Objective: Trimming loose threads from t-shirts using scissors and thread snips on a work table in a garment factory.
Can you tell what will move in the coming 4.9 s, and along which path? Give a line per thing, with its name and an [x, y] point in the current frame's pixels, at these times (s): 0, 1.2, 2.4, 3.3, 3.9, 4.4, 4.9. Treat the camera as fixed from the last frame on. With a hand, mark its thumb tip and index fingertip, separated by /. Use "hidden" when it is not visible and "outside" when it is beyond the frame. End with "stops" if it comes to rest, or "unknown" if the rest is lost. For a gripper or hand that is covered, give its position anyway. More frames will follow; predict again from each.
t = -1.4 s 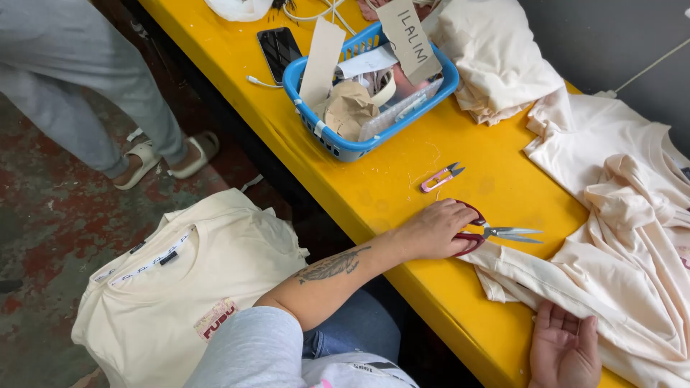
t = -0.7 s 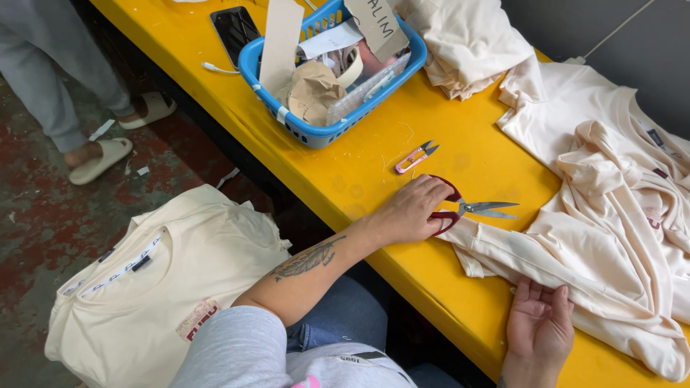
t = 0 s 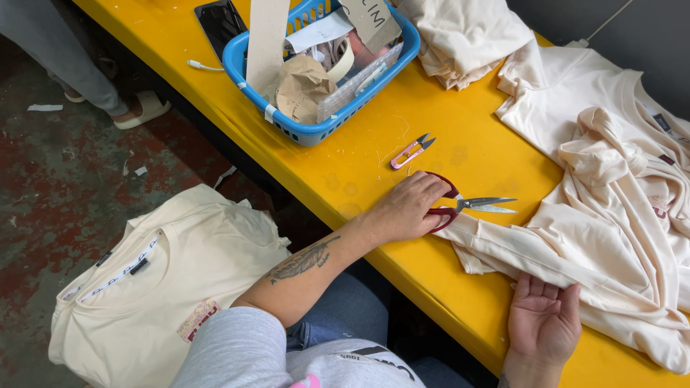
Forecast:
red-handled scissors: [460, 204] [458, 189] [554, 234] [541, 224] [542, 214] [541, 204] [544, 211]
cream t-shirt with red logo: [604, 232] [620, 238] [654, 260] [655, 243] [651, 248] [646, 251] [660, 256]
left hand: [449, 216]/[453, 194] [440, 206]/[447, 179] [541, 242]/[557, 226] [525, 237]/[543, 213] [532, 231]/[542, 204] [536, 221]/[537, 200] [538, 229]/[543, 206]
right hand: [580, 285]/[572, 267] [568, 283]/[572, 276] [565, 283]/[572, 277] [566, 272]/[572, 254] [563, 278]/[568, 257] [568, 283]/[559, 261] [596, 287]/[576, 269]

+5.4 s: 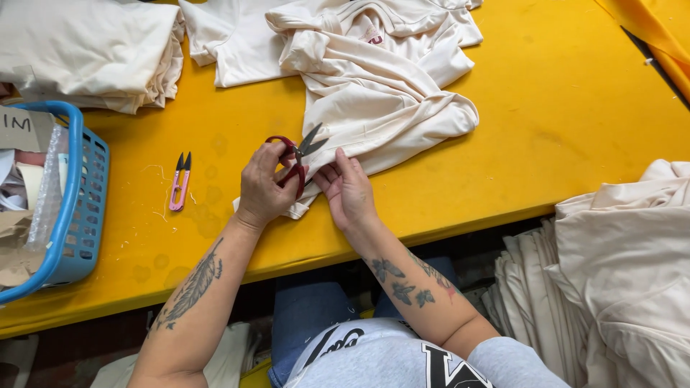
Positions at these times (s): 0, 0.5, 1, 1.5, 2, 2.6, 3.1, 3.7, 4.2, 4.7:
red-handled scissors: [298, 154] [264, 154] [272, 159] [274, 165] [273, 175] [288, 171] [289, 170] [288, 168] [286, 169] [305, 156]
left hand: [308, 167]/[293, 148] [284, 165]/[274, 151] [292, 175]/[282, 158] [270, 184]/[264, 159] [264, 194]/[258, 168] [274, 189]/[272, 162] [274, 188]/[274, 160] [270, 188]/[272, 162] [267, 189]/[269, 162] [287, 177]/[289, 146]
right hand: [340, 148]/[332, 152] [336, 156]/[342, 139] [335, 155]/[340, 140] [330, 160]/[342, 142] [321, 162]/[330, 150] [322, 161]/[329, 150] [322, 160]/[328, 149] [322, 160]/[327, 148] [338, 152]/[343, 144] [334, 154]/[341, 144]

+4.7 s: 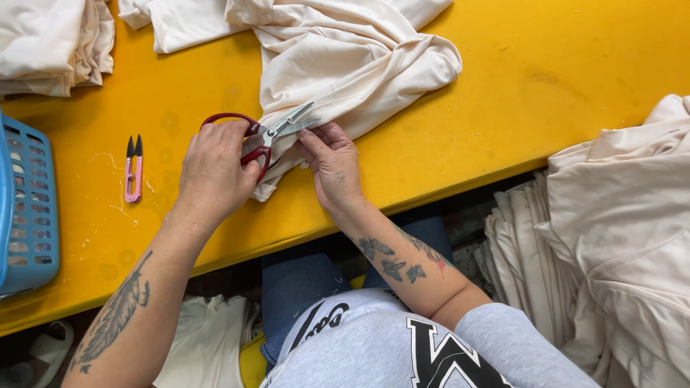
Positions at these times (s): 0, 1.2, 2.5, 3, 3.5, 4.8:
red-handled scissors: [268, 134] [265, 128] [286, 123] [213, 139] [195, 175] [208, 198]
cream t-shirt with red logo: [341, 52] [344, 53] [348, 52] [331, 68] [326, 78] [329, 81]
left hand: [251, 159]/[247, 124] [250, 157]/[244, 120] [268, 150]/[267, 121] [213, 168]/[206, 139] [199, 200]/[189, 179] [195, 222]/[190, 189]
right hand: [298, 129]/[305, 117] [329, 112]/[335, 102] [321, 116]/[330, 102] [341, 101]/[337, 94] [283, 145]/[279, 132] [248, 183]/[249, 169]

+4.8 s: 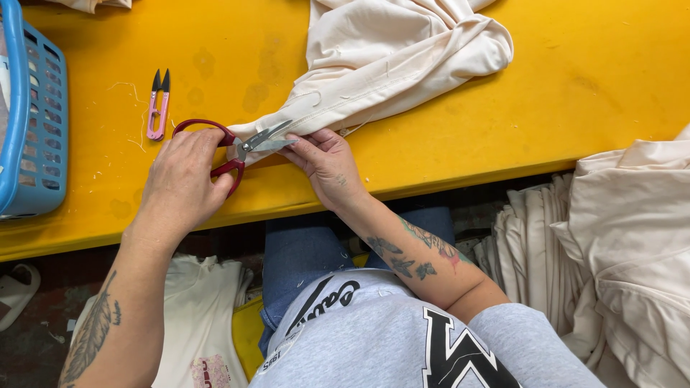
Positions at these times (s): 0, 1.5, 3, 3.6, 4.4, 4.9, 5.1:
red-handled scissors: [241, 149] [186, 173] [169, 148] [173, 135] [127, 169] [107, 134] [170, 114]
cream t-shirt with red logo: [390, 45] [387, 59] [348, 49] [360, 55] [363, 53] [355, 43] [358, 44]
left hand: [224, 171]/[225, 135] [186, 184]/[183, 155] [181, 138]/[177, 127] [185, 139]/[164, 128] [148, 152]/[130, 152] [121, 134]/[118, 133] [197, 128]/[168, 95]
right hand: [287, 139]/[289, 125] [503, 67]/[513, 59] [335, 243]/[299, 200] [417, 73]/[415, 60] [444, 93]/[435, 83] [443, 62]/[442, 54] [437, 62]/[417, 46]

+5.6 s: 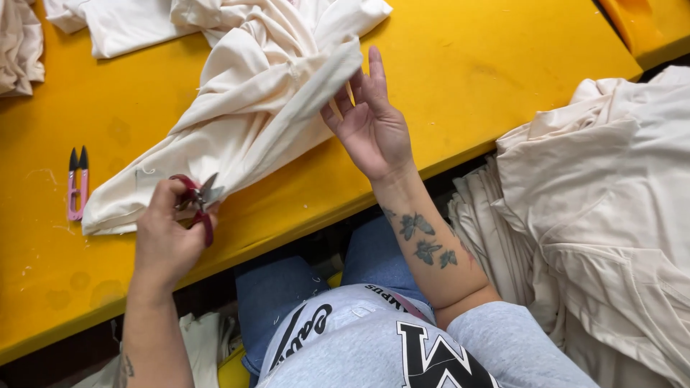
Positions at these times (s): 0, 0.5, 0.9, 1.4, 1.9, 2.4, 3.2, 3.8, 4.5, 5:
red-handled scissors: [198, 198] [179, 204] [183, 205] [228, 184] [237, 172] [244, 164] [241, 163] [245, 155] [252, 146] [249, 148]
cream t-shirt with red logo: [259, 92] [244, 103] [244, 111] [241, 111] [245, 109] [245, 107] stops
left hand: [220, 211]/[198, 194] [197, 215]/[172, 202] [193, 216]/[170, 200] [221, 213]/[212, 182] [226, 209]/[218, 171] [230, 201]/[222, 163] [222, 199]/[220, 166] [231, 194]/[222, 152] [234, 183]/[231, 148] [237, 185]/[232, 153]
right hand: [367, 82]/[371, 49] [339, 105]/[334, 98] [281, 130]/[281, 122] [274, 132]/[278, 125] [279, 131]/[283, 116] [276, 141]/[278, 124] [277, 142]/[278, 127] [288, 125]/[290, 109] [284, 129]/[287, 111] [282, 128]/[286, 110]

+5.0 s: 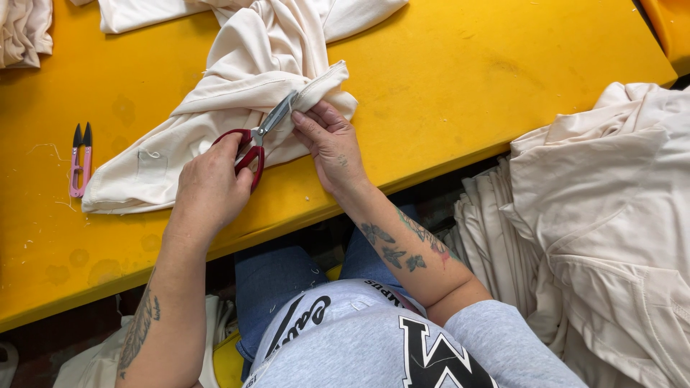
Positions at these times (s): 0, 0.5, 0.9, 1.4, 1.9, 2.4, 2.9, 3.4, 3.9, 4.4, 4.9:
red-handled scissors: [258, 134] [264, 130] [265, 131] [270, 134] [275, 127] [255, 129] [264, 128] [276, 122] stops
left hand: [243, 171]/[240, 138] [248, 170]/[244, 134] [247, 170]/[243, 133] [252, 170]/[249, 131] [257, 163]/[255, 123] [234, 164]/[232, 125] [239, 160]/[240, 124] [256, 157]/[256, 119] stops
right hand: [292, 115]/[297, 96] [287, 122]/[294, 97] [301, 114]/[298, 96] [325, 93]/[326, 80] [325, 97]/[326, 80] [324, 96]/[328, 82] [324, 95]/[326, 80] [320, 101]/[324, 83] [318, 101]/[322, 85] stops

